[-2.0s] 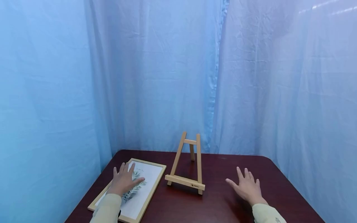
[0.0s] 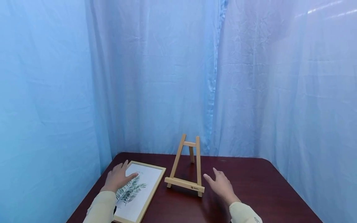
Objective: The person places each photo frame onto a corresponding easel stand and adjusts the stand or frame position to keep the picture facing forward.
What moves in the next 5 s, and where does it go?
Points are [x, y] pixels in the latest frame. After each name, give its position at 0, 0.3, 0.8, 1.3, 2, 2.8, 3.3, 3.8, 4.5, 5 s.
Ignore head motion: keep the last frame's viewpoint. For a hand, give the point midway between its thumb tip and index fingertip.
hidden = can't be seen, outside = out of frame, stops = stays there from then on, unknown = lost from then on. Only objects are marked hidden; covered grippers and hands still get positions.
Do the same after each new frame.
left hand: [136, 166] [134, 167] [131, 167] [127, 169] [120, 171] [115, 175] [113, 179] [112, 183] [111, 189] [110, 191]
right hand: [212, 170] [209, 171] [205, 172] [200, 173] [194, 174] [180, 179] [173, 183] [165, 189] [159, 195] [156, 199]

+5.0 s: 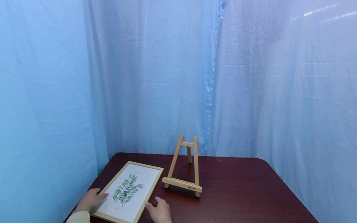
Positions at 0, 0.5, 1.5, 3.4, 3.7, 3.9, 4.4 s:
wooden photo frame with leaf print: [127, 190] [127, 191] [128, 191] [130, 187] [130, 183] [131, 179] [133, 172]
right hand: [154, 199] [150, 201] [150, 203] [153, 198] [154, 194] [155, 191] [157, 186]

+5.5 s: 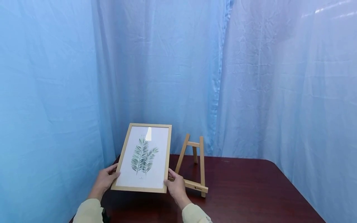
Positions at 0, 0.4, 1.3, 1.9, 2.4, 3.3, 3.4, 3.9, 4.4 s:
wooden photo frame with leaf print: [144, 156] [146, 152] [150, 146] [157, 142] [164, 141] [177, 141] [179, 142] [186, 142] [187, 142]
left hand: [122, 167] [125, 164] [129, 159] [136, 155] [143, 153] [155, 151] [156, 151] [164, 150] [165, 150]
right hand: [170, 173] [172, 171] [177, 166] [183, 162] [190, 162] [203, 163] [204, 163] [211, 164] [211, 165]

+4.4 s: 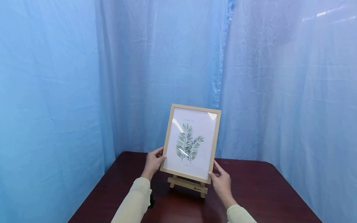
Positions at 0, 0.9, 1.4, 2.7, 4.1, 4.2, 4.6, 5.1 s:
wooden photo frame with leaf print: [190, 143] [191, 148] stops
left hand: [168, 151] [171, 155] [172, 157] [171, 159] stops

